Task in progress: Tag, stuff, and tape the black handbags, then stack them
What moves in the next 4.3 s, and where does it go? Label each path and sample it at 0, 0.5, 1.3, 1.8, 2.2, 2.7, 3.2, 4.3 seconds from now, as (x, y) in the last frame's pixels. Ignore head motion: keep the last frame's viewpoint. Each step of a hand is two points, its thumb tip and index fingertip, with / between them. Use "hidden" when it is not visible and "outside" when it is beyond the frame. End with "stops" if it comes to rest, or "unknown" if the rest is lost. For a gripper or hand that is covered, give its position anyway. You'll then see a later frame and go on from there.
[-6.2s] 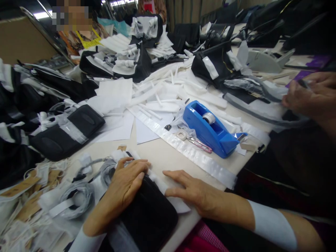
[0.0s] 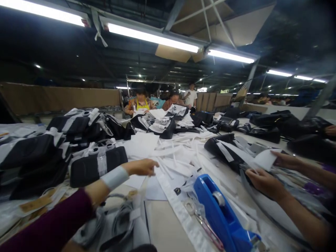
black handbag with taped band: (123, 238) outside outside outside outside outside outside outside
left hand: (151, 179)/(156, 174) (168, 148)/(168, 149) unknown

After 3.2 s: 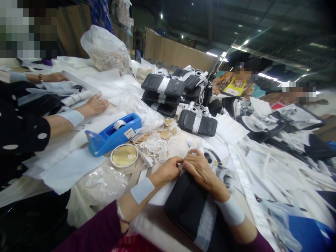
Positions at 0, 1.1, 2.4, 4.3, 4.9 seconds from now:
black handbag with taped band: (200, 206) (201, 211) (201, 211) (203, 190) (200, 196)
white foam strip: (164, 192) (167, 180) hidden hidden hidden
left hand: (183, 172)/(190, 166) (167, 183)/(168, 189) (187, 178)/(184, 169) (187, 179)/(181, 169) (186, 180)/(177, 164)
right hand: (184, 163)/(184, 174) (177, 170)/(180, 173) (186, 164)/(180, 163) unknown

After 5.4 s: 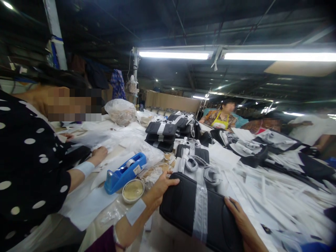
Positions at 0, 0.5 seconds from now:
black handbag with taped band: (200, 204) (183, 189)
left hand: (180, 182)/(173, 173) (166, 170)/(162, 163)
right hand: (225, 197)/(223, 196) (207, 178)/(207, 177)

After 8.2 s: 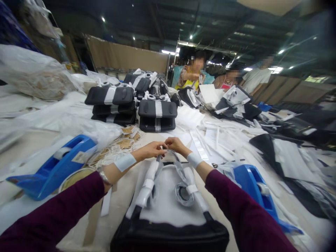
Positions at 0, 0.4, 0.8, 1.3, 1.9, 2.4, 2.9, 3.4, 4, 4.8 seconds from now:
brown paper hang tag: hidden hidden hidden hidden (162, 125) (188, 129) (213, 153) hidden hidden (182, 145)
left hand: (167, 152)/(168, 151) (161, 155)/(161, 155) (135, 130)/(134, 130) unknown
right hand: (166, 149)/(164, 147) (160, 152)/(165, 157) (175, 142)/(173, 145) (181, 138)/(179, 141) (183, 128)/(179, 124) (187, 127)/(189, 121) (206, 130)/(203, 133) (177, 159)/(176, 160) (180, 142)/(179, 146) (182, 145)/(178, 149)

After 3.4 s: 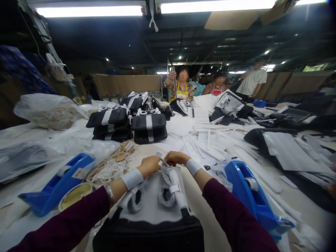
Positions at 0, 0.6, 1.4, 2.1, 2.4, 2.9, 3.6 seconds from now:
brown paper hang tag: hidden hidden (165, 149) (161, 156) (175, 156) (187, 152) hidden
left hand: (161, 168)/(161, 166) (161, 159)/(159, 160) (154, 152)/(151, 149) (157, 156)/(156, 157) (169, 153)/(172, 150) (162, 162)/(166, 159) (146, 161)/(147, 157)
right hand: (166, 164)/(165, 165) (166, 147)/(166, 152) (164, 150)/(162, 154) (163, 163)/(161, 158) (170, 160)/(168, 161) (178, 155)/(176, 156) (162, 160)/(159, 159)

